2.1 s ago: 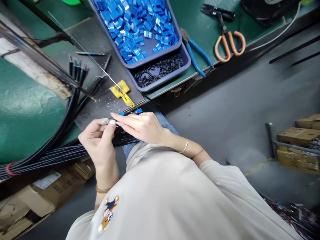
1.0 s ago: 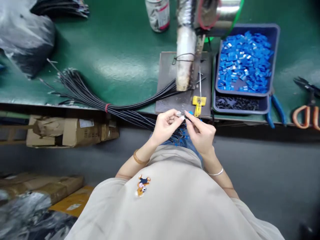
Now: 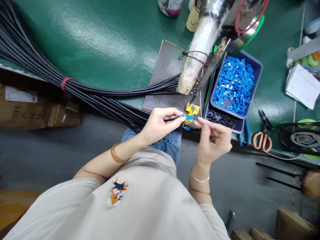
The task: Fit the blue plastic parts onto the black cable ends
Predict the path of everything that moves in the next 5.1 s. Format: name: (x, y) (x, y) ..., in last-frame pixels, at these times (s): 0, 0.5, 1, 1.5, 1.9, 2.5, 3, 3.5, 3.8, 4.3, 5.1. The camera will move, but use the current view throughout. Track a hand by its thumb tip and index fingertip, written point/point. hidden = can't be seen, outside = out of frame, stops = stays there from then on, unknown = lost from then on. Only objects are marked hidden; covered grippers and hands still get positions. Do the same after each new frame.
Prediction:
black cable: (173, 119) (174, 113) (175, 112) (176, 112) (175, 111) (175, 110) (176, 110) (175, 110) (174, 114) (174, 120) (174, 112)
blue plastic part: (190, 118) (189, 111) (191, 112) (190, 110) (190, 108) (191, 107) (191, 106) (190, 108) (190, 111) (190, 116) (189, 109)
left hand: (185, 119)/(184, 121) (183, 113)/(183, 118) (183, 114)/(182, 116) (183, 114)/(181, 118) (182, 112)/(183, 116) (183, 111)/(184, 114) (182, 110)/(184, 113) (182, 112)/(184, 114) (183, 116)/(183, 116) (182, 121)/(182, 123) (185, 112)/(184, 115)
right hand: (205, 125)/(208, 123) (190, 119)/(191, 120) (193, 118)/(194, 117) (192, 118)/(192, 118) (191, 117)/(192, 119) (191, 116)/(192, 117) (191, 115)/(191, 116) (190, 117)/(191, 119) (193, 117)/(194, 116) (187, 123)/(187, 123) (190, 118)/(190, 118)

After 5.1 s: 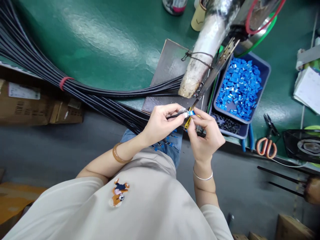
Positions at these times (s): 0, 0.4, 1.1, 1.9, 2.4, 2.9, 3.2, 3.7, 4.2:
black cable: (175, 115) (175, 112) (176, 117) (171, 124) (175, 117) (176, 115) (177, 114) (177, 118) (176, 115)
blue plastic part: (191, 113) (193, 110) (192, 114) (191, 122) (192, 115) (193, 113) (194, 111) (193, 117) (193, 111)
left hand: (187, 116)/(185, 119) (186, 113)/(188, 114) (185, 120)/(188, 120) (182, 128)/(185, 128) (188, 118)/(187, 122) (190, 114)/(187, 119) (191, 113)/(187, 118) (192, 119)/(186, 122) (191, 113)/(188, 118)
right hand: (191, 122)/(191, 122) (193, 117)/(192, 117) (194, 121)/(196, 121) (194, 128)/(192, 127) (192, 125)/(195, 123) (194, 120)/(196, 120) (194, 119)/(194, 118) (194, 124)/(195, 125) (193, 119)/(193, 119)

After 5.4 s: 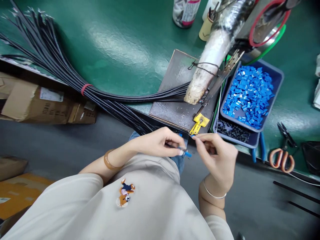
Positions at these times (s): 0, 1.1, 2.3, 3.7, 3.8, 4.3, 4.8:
black cable: hidden (176, 106) (178, 129) (179, 150) (184, 143) (176, 123) (178, 124)
small black plastic part: hidden hidden hidden hidden hidden (238, 131) (246, 129)
thin silver solder wire: hidden hidden (205, 117) (234, 87) (236, 87) (240, 99) (230, 99)
left hand: (183, 153)/(182, 156) (174, 109)/(174, 110) (191, 131)/(185, 135) (180, 152)/(182, 161) (184, 146)/(187, 152) (188, 129)/(187, 128) (192, 128)/(189, 128)

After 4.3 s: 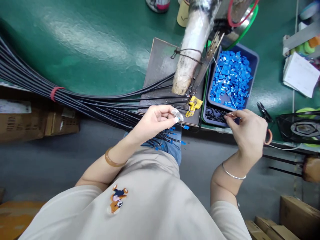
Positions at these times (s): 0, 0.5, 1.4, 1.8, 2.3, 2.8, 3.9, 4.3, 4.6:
black cable: (167, 117) (170, 118) (171, 122) (169, 126) (172, 123) (172, 120) (170, 122) (172, 133) (170, 127)
small black plastic part: (226, 116) (233, 112) (186, 119) (183, 125) (185, 123) (187, 121) (184, 120) (185, 136) (185, 128)
thin silver solder wire: (225, 85) (216, 86) (196, 104) (195, 105) (199, 108) (195, 105) (195, 104) (197, 108) (196, 107)
left hand: (180, 121)/(180, 120) (184, 120)/(181, 120) (185, 121)/(183, 122) (180, 128)/(176, 127) (186, 129)/(184, 125) (185, 123)/(182, 120) (182, 125)/(178, 121) (184, 139)/(182, 140) (185, 131)/(181, 130)
right hand: (226, 118)/(227, 117) (230, 116)/(232, 113) (188, 119)/(187, 119) (185, 123)/(184, 125) (209, 122)/(202, 120) (189, 121)/(188, 118) (185, 121)/(186, 118) (186, 135)/(187, 137) (186, 127)/(187, 127)

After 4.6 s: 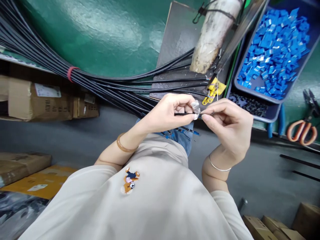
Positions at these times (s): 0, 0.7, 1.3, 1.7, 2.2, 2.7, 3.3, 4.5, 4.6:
black cable: (182, 114) (184, 109) (184, 106) (183, 108) (183, 108) (182, 108) (183, 114) (181, 116) (180, 122)
small black plastic part: (200, 116) (211, 110) (201, 106) (201, 107) (200, 106) (199, 110) (199, 117) (198, 119) (195, 126)
left hand: (200, 119)/(195, 117) (201, 113)/(199, 108) (201, 109)/(194, 109) (200, 111)/(197, 111) (201, 108)/(196, 110) (201, 113)/(192, 113) (201, 126)/(189, 121) (198, 128)/(191, 125) (194, 134)/(188, 133)
right hand: (202, 115)/(203, 115) (212, 106)/(211, 103) (202, 107)/(203, 107) (202, 107)/(204, 110) (201, 109)/(200, 111) (201, 109)/(201, 108) (200, 118)/(199, 119) (198, 120)/(197, 121) (193, 128)/(195, 127)

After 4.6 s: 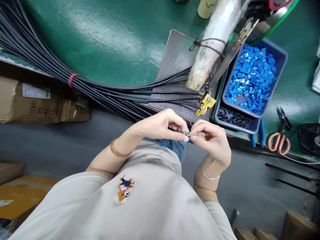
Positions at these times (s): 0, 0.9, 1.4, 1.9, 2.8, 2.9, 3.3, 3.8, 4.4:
black cable: (176, 131) (180, 117) (179, 118) (178, 118) (179, 120) (179, 120) (173, 130) (171, 111) (179, 110)
small black plastic part: (190, 135) (197, 121) (193, 121) (193, 119) (193, 120) (193, 120) (187, 139) hidden hidden
blue plastic part: hidden hidden hidden hidden hidden hidden hidden (245, 98) (233, 109)
thin silver solder wire: (206, 109) (209, 103) (208, 105) (209, 106) (208, 103) (208, 103) (233, 103) (235, 68) (232, 88)
left hand: (189, 143)/(183, 142) (194, 122)/(192, 122) (187, 124)/(189, 120) (191, 122)/(192, 121) (192, 122)/(189, 124) (193, 123)/(190, 125) (186, 143)/(187, 145) (188, 109)/(185, 109) (195, 112)/(189, 114)
right hand: (188, 137)/(189, 136) (203, 119)/(201, 119) (198, 122)/(197, 121) (198, 123)/(198, 120) (195, 121)/(196, 124) (194, 121)/(196, 125) (246, 141)/(260, 131) (247, 94)/(249, 99) (240, 106)/(245, 111)

